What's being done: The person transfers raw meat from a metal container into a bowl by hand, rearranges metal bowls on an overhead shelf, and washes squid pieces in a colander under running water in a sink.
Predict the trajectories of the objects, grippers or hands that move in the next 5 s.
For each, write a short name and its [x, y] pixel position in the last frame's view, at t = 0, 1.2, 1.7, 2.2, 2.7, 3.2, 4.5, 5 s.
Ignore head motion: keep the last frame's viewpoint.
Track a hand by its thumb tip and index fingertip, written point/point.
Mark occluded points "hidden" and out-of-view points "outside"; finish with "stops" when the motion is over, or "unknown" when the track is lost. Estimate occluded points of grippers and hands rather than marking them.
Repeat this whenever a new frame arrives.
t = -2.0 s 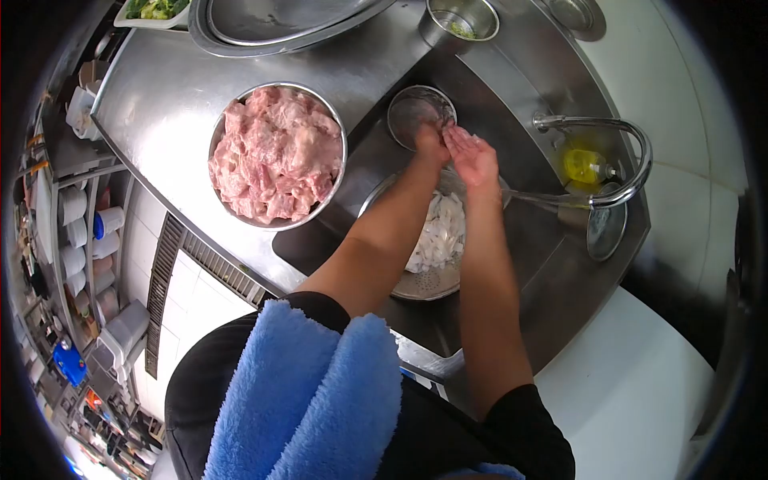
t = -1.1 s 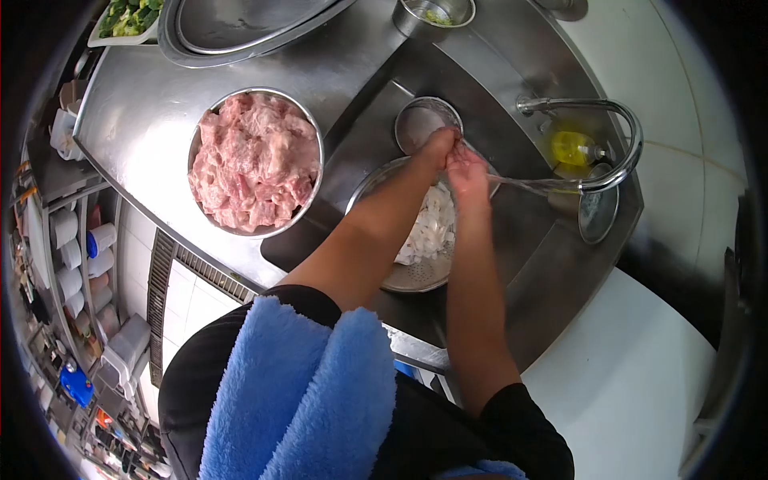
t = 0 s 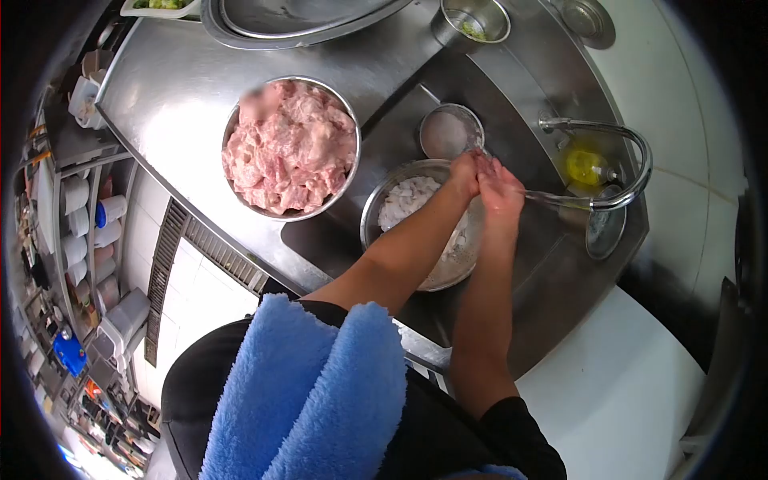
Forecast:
left hand: [474, 152]/[479, 150] [424, 149]/[418, 150] [425, 148]/[419, 145] [424, 176]/[410, 163] [408, 268]/[390, 261] [98, 137]/[89, 132] unknown
right hand: [501, 167]/[490, 157] [555, 139]/[568, 132] [556, 143]/[570, 138] [517, 216]/[525, 218] [462, 238]/[473, 231] unknown

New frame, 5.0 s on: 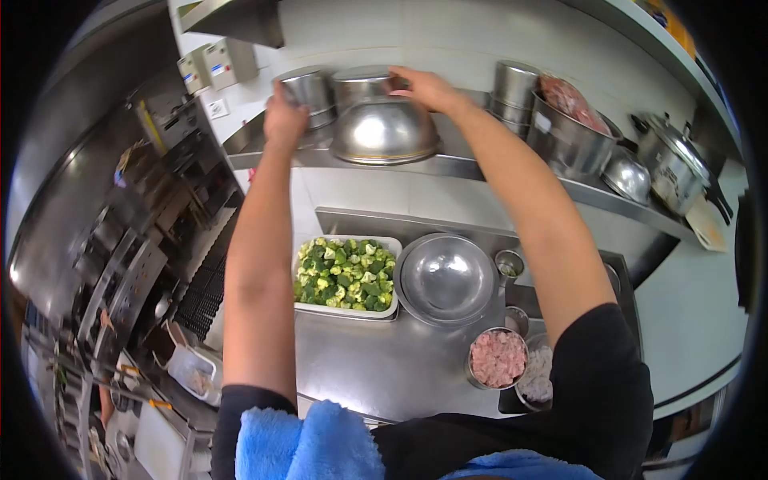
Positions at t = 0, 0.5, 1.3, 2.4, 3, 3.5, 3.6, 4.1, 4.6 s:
medium steel mixing bowl: [384, 132] [390, 132] [397, 131] [414, 130] [402, 135] [416, 127] [424, 122] [430, 125] [423, 117]
small nested steel bowls: [626, 175] [626, 175] [626, 175] [622, 167] [614, 159] [612, 152] [611, 152] [608, 151] [609, 139]
tall stack of steel canisters: [514, 96] [513, 95] [454, 83] stops
left hand: [305, 104]/[276, 80] [385, 187]/[366, 109] [358, 148]/[378, 105] [366, 150]/[396, 95] [347, 155]/[373, 95] [357, 152]/[387, 86] [363, 147]/[393, 80] [367, 148]/[400, 82] [359, 146]/[384, 79]
right hand: [392, 96]/[389, 70] [478, 69]/[493, 53] [453, 54]/[457, 27] [617, 188]/[622, 144] [627, 184]/[613, 146] [626, 171]/[612, 140] [624, 169]/[610, 140] [621, 174]/[607, 141] [617, 150]/[606, 126]

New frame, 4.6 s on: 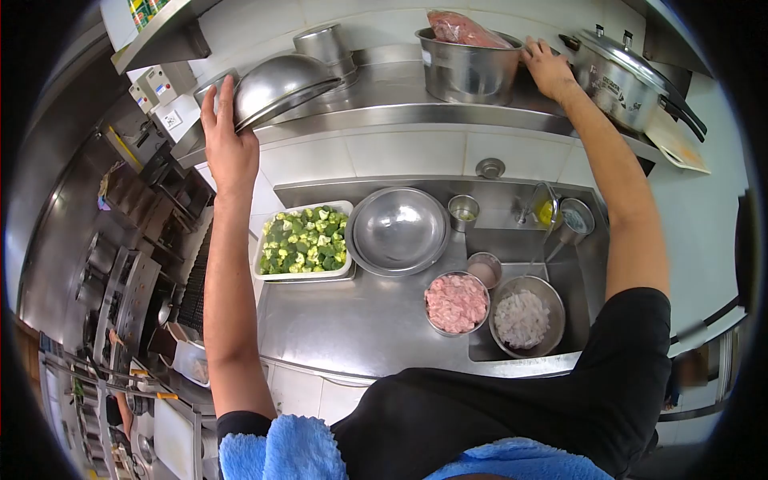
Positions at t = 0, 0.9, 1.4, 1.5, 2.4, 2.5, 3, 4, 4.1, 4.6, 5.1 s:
metal bowl of raw meat: [456, 304] [456, 304] [456, 304] [456, 304] [456, 304] [456, 304] [456, 304] [456, 304] [456, 304] [457, 300] [462, 268]
medium steel mixing bowl: [283, 89] [313, 50] [334, 105] [335, 106] [280, 100] [280, 100] [287, 94] stops
small nested steel bowls: [535, 62] outside [337, 71] [338, 73] [280, 79] stops
steel pot with bagged meat: [469, 66] [469, 66] [469, 66] [469, 66] [469, 66] [469, 66] [464, 67] hidden hidden hidden [523, 65]
left hand: [236, 128]/[232, 76] [283, 81]/[284, 67] [275, 87]/[293, 91] [280, 86]/[296, 91] [247, 92]/[247, 102] [248, 89]/[248, 100] [248, 82]/[242, 103] [344, 280]/[339, 267] [388, 314]/[383, 298] [455, 329]/[438, 288] [449, 321]/[417, 249]
right hand: [541, 70]/[523, 48] outside [356, 49]/[358, 30] [359, 52]/[360, 35] [304, 70]/[311, 66] [333, 60]/[339, 52] [465, 70]/[477, 40] [530, 87]/[552, 68] [530, 160]/[546, 147] [491, 294]/[480, 293] [510, 289]/[507, 250]

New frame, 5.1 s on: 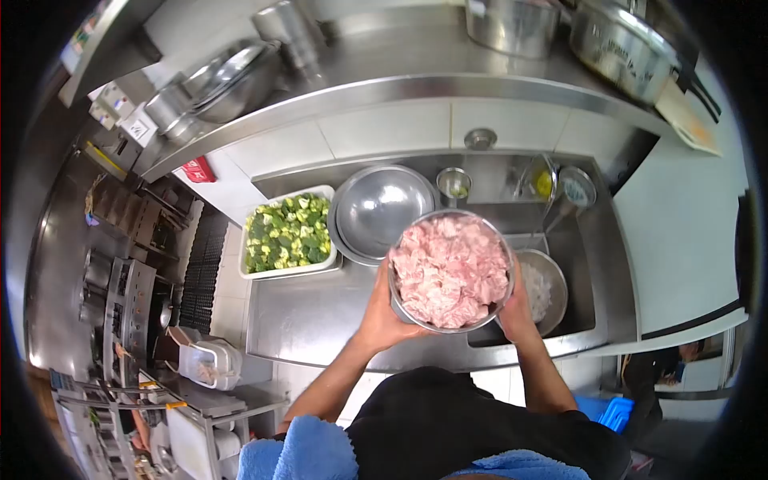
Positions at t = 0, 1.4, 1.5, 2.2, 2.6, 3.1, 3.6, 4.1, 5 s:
metal colander: [538, 292] [538, 292] [538, 292] [538, 292] [524, 298] [517, 288] [523, 275] [526, 282] [526, 282]
white squid pieces: [535, 293] [535, 293] [535, 293] [535, 293] [535, 293] [518, 280] [517, 267] [513, 281] [513, 281]

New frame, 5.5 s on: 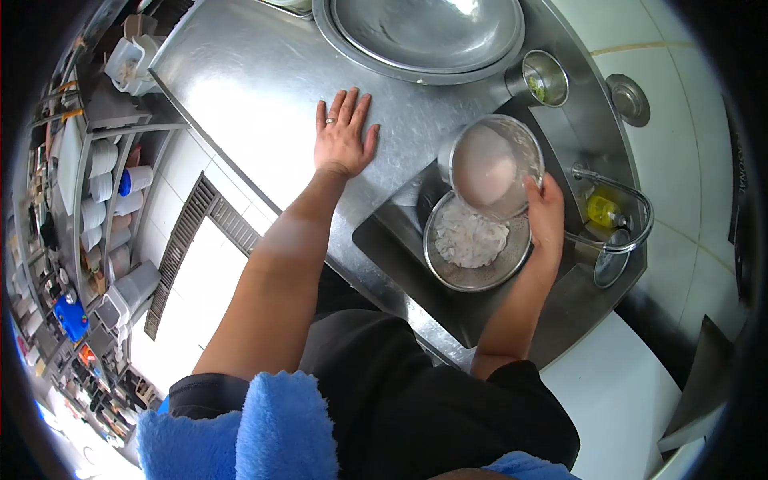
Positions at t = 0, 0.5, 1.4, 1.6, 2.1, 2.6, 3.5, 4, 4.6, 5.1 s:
metal container with pink liquid: [494, 167] [453, 134] [482, 132] [473, 88] [496, 28] [480, 39] stops
metal colander: [476, 238] [476, 238] [476, 238] [476, 238] [476, 238] [476, 238] [486, 243] [478, 222] stops
white squid pieces: [470, 233] [470, 233] [470, 233] [470, 233] [470, 233] [470, 233] [483, 238] [474, 217] [472, 207] [474, 210]
large nested steel mixing bowls: [420, 26] [420, 26] [348, 59] [316, 86] [318, 74] stops
left hand: [376, 126]/[367, 94] [368, 125]/[366, 96] [268, 109]/[270, 107] [240, 142]/[241, 137] [220, 109]/[232, 107] outside [368, 128]/[377, 109] [459, 237]/[484, 198] [464, 206]/[466, 188] [458, 232]/[463, 192]
right hand: [527, 179]/[525, 180] [489, 143]/[488, 152] [504, 169]/[499, 169] [492, 120]/[489, 119] [510, 49]/[503, 52] [431, 129]/[412, 129] [535, 208]/[527, 214] [473, 230]/[499, 236] [477, 218]/[506, 213] [462, 204]/[465, 193]

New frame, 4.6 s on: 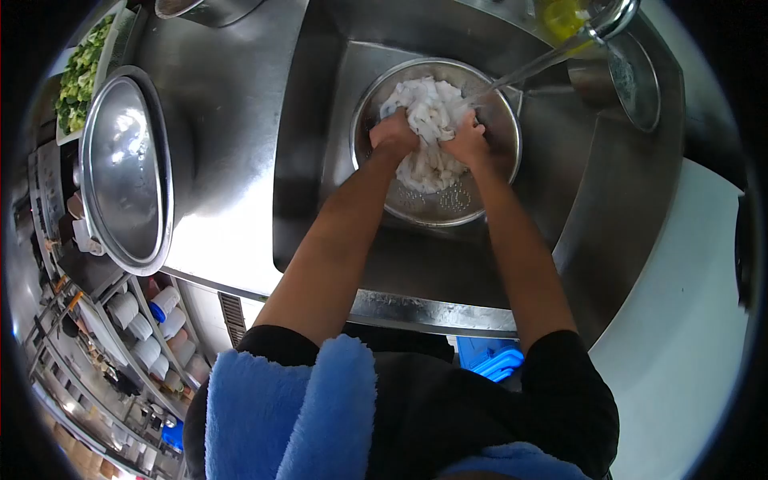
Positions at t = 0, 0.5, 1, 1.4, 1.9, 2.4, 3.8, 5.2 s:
left hand: [413, 136]/[402, 114] [424, 171]/[394, 122] [420, 152]/[402, 114] [422, 130]/[416, 112] [459, 108]/[449, 105] [420, 103]/[423, 121] [416, 156]/[409, 135] [441, 97]/[446, 101]
right hand: [439, 138]/[473, 108] [407, 135]/[403, 121] [417, 119]/[418, 113] [420, 110]/[433, 107] [461, 103]/[451, 115] [434, 105]/[441, 105] [417, 181]/[421, 154] [454, 93]/[450, 100]

